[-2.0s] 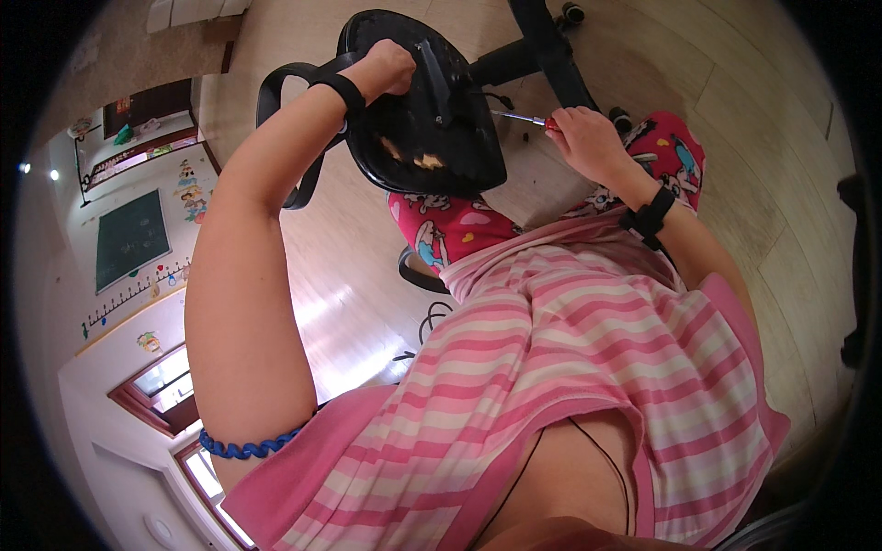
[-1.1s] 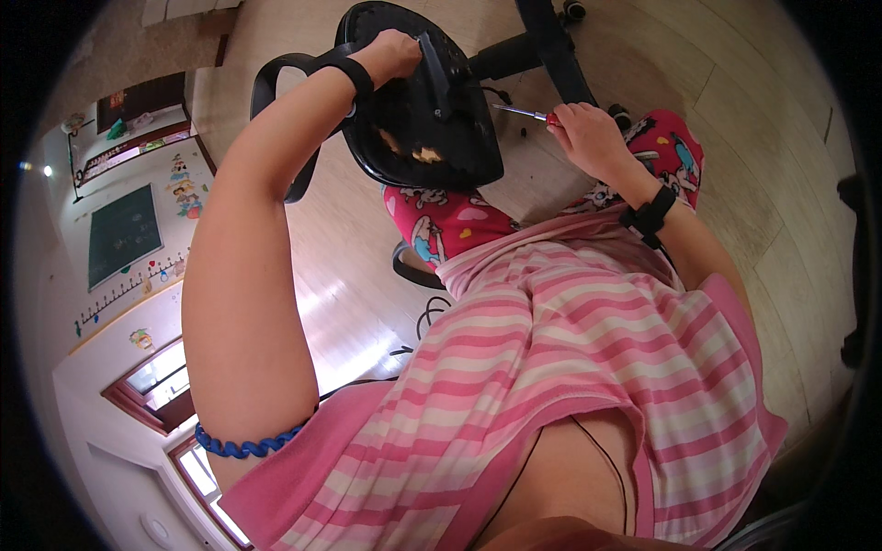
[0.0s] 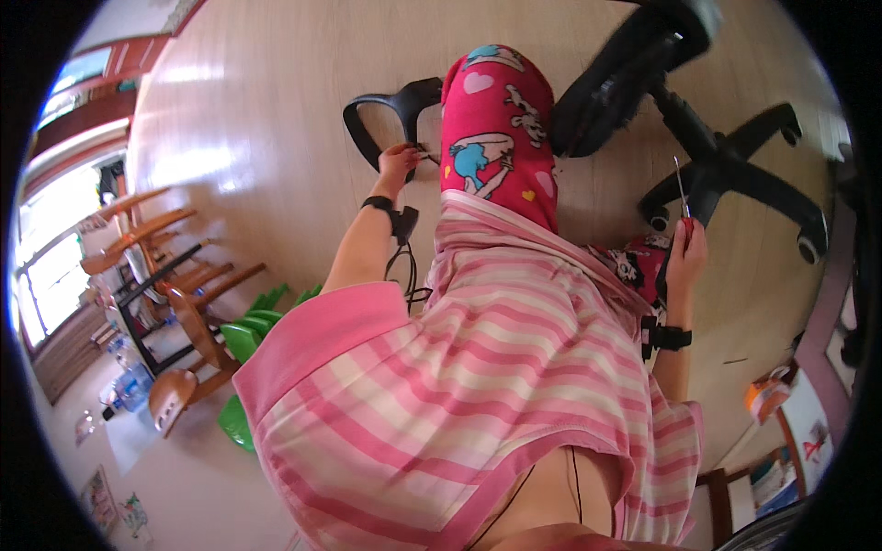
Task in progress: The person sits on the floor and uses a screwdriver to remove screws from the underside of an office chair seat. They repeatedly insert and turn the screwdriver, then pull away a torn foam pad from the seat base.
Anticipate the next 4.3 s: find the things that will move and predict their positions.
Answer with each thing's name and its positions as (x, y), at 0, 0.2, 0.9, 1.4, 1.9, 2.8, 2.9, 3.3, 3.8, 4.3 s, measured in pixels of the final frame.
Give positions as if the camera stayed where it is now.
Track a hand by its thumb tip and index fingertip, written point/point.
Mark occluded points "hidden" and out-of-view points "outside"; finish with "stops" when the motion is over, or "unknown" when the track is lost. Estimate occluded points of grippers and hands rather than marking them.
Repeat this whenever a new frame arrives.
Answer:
red-handled screwdriver: (685, 209) (690, 215) (720, 188) (720, 80) (712, 71) (721, 73) (724, 76) (724, 78) (719, 65) (725, 69)
black office chair: (655, 90) (655, 90) (655, 90) (665, 92) (669, 96) stops
left hand: (410, 149)/(411, 142) (445, 159)/(444, 156) (420, 99)/(415, 82) (705, 47)/outside (702, 45)/outside (702, 51)/outside stops
right hand: (681, 223)/(688, 217) (685, 226)/(691, 221) (725, 201)/(724, 181) (724, 93)/(712, 77) (721, 81)/(707, 63) (727, 82)/(718, 67) (726, 86)/(718, 71) (727, 81)/(722, 67) (718, 69)/(729, 79) (732, 86)/(727, 97)

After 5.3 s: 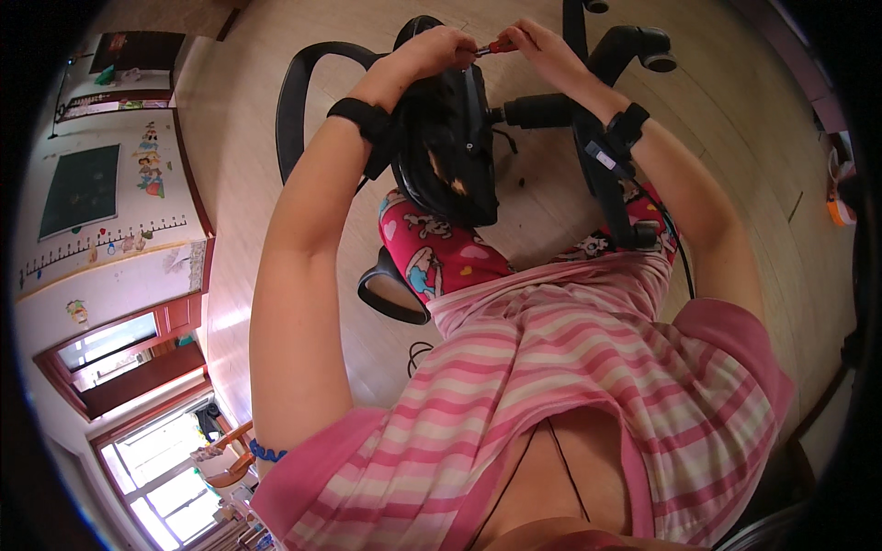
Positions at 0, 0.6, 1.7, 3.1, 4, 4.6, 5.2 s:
left hand: (471, 60)/(474, 58) (466, 69)/(468, 65) (474, 67)/(474, 64) (483, 69)/(493, 61) (484, 44)/(492, 41) (439, 42)/(419, 24) (420, 61)/(364, 40)
right hand: (507, 28)/(500, 30) (504, 37)/(498, 47) (509, 33)/(506, 44) (500, 70)/(505, 67) (494, 46)/(496, 43) (489, 26)/(485, 36) (489, 69)/(498, 61)

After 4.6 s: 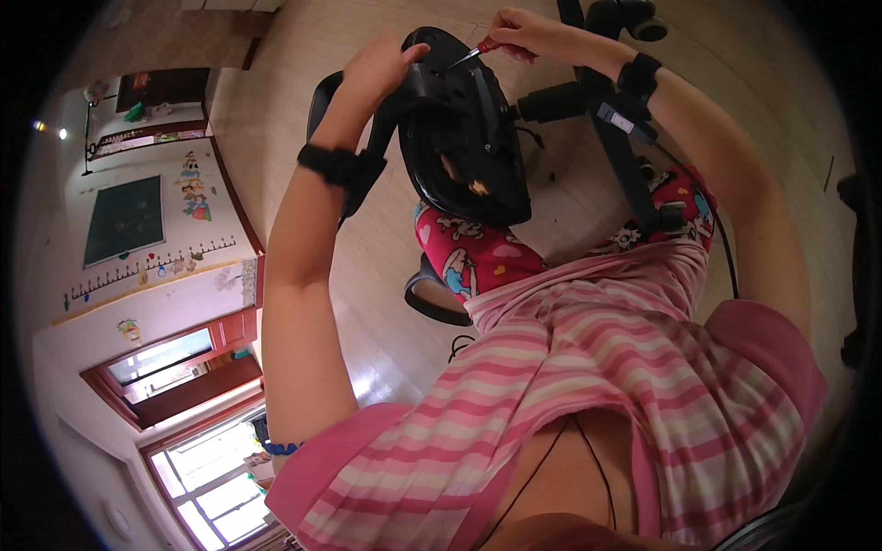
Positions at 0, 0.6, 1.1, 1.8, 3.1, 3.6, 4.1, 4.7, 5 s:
red-handled screwdriver: (478, 50) (486, 63) (481, 62) (482, 62) (488, 65) (487, 63) (488, 66) (481, 61) (492, 66)
left hand: (439, 51)/(419, 37) (424, 73)/(371, 60) (429, 81)/(372, 61) unknown
right hand: (480, 29)/(482, 38) (492, 70)/(500, 60) (484, 64)/(495, 57) (476, 67)/(493, 68) (485, 61)/(505, 78) (478, 56)/(498, 73) (479, 58)/(502, 71) (482, 57)/(508, 60) (487, 53)/(505, 76)

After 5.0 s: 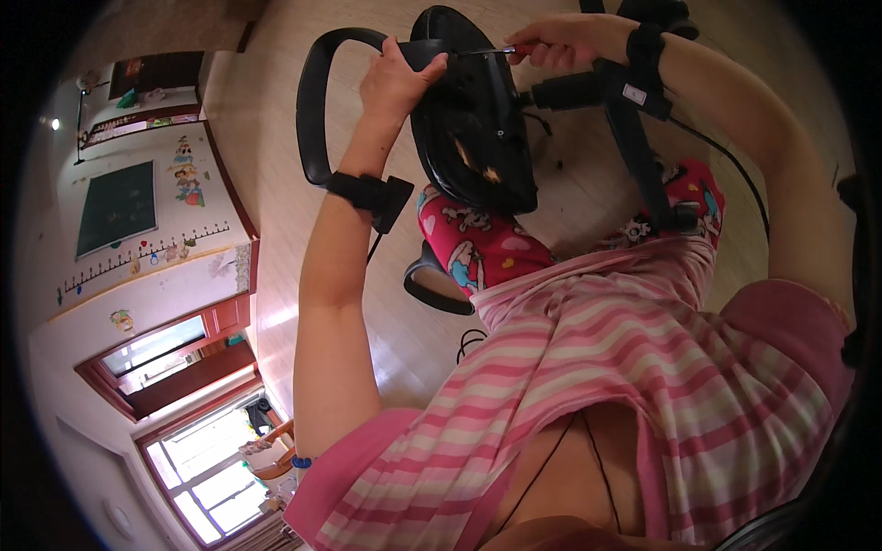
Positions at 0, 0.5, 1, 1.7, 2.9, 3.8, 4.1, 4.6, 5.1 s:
red-handled screwdriver: (509, 50) (504, 50) (509, 37) (490, 41) (501, 32) (508, 37) (498, 36) (495, 48) (492, 48)
black office chair: (518, 99) (519, 100) (509, 107) (488, 94) (504, 99) (504, 99) (504, 99) (511, 96) (514, 93)
left hand: (445, 61)/(390, 39) (443, 59)/(382, 41) (450, 54)/(390, 36) (433, 57)/(376, 43) (470, 52)/(467, 53) (506, 39)/(507, 36) (395, 56)/(372, 78) (414, 69)/(403, 89) (418, 71)/(403, 89)
right hand: (504, 36)/(522, 62) (498, 38)/(504, 45) (515, 39)/(504, 30) (487, 34)/(505, 42) (523, 10)/(526, 32) (521, 13)/(509, 26) (518, 9)/(511, 16) (519, 24)/(518, 35) (502, 39)/(500, 34)

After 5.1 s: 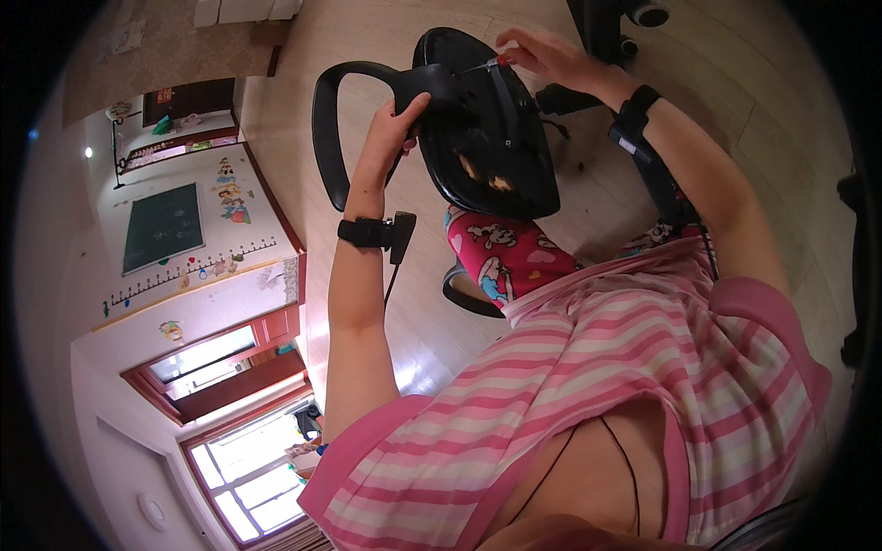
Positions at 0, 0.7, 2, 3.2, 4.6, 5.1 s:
red-handled screwdriver: (496, 62) (496, 61) (506, 47) (497, 57) (499, 122) (494, 111)
black office chair: (526, 105) (512, 116) (506, 126) (527, 111) (525, 123) (517, 111)
black loop armrest: (358, 124) (358, 125) (369, 150) (368, 134) (487, 300) (484, 284)
left hand: (427, 95)/(417, 114) (432, 95)/(426, 104) (441, 88)/(434, 90) (422, 97)/(420, 117) (486, 288)/(489, 296) (507, 287)/(510, 295)
right hand: (503, 53)/(502, 47) (497, 66)/(515, 57) (504, 51)/(520, 44) (498, 62)/(508, 52) (488, 141)/(495, 121) (486, 127)/(483, 107)

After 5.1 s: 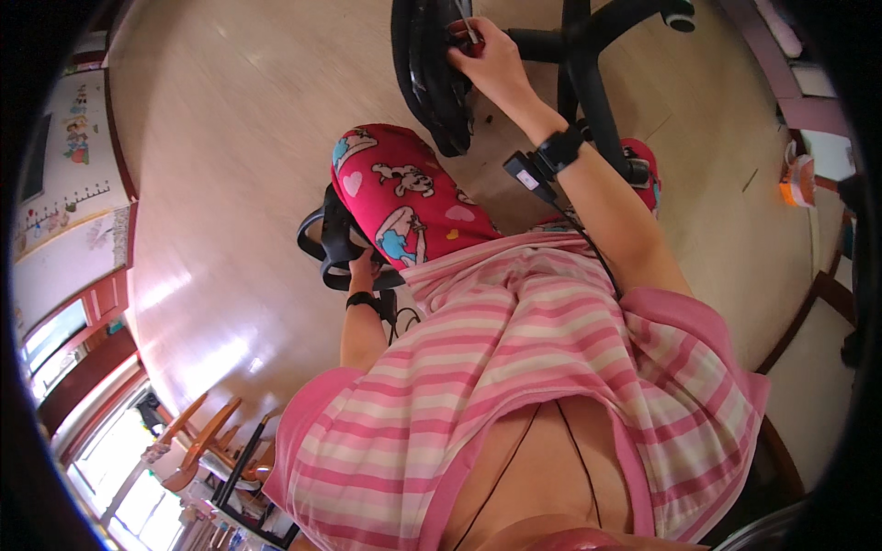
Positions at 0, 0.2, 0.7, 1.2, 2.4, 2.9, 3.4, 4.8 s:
red-handled screwdriver: (471, 34) (501, 31) (535, 107) (511, 134) hidden (496, 139) stops
black office chair: (475, 48) (498, 44) (537, 42) (519, 31) (524, 39) stops
torn black fabric piece: hidden hidden (498, 80) (498, 80) (487, 60) (508, 142) (536, 130) (536, 130)
torn black fabric strip: hidden hidden hidden hidden hidden (437, 81) (435, 94) (474, 121)
left hand: (371, 246)/(373, 255) (351, 250)/(347, 262) (435, 28)/(438, 5) (414, 30)/(416, 12) (465, 191)/(468, 174) (467, 221)/(468, 209) (469, 230)/(467, 217) (475, 230)/(472, 219)
right hand: (450, 49)/(453, 28) (470, 46)/(469, 34) (508, 100)/(506, 99) (507, 140)/(510, 134) (450, 65)/(454, 67) (496, 141)/(497, 144) (436, 105)/(451, 85) (483, 129)/(491, 110)

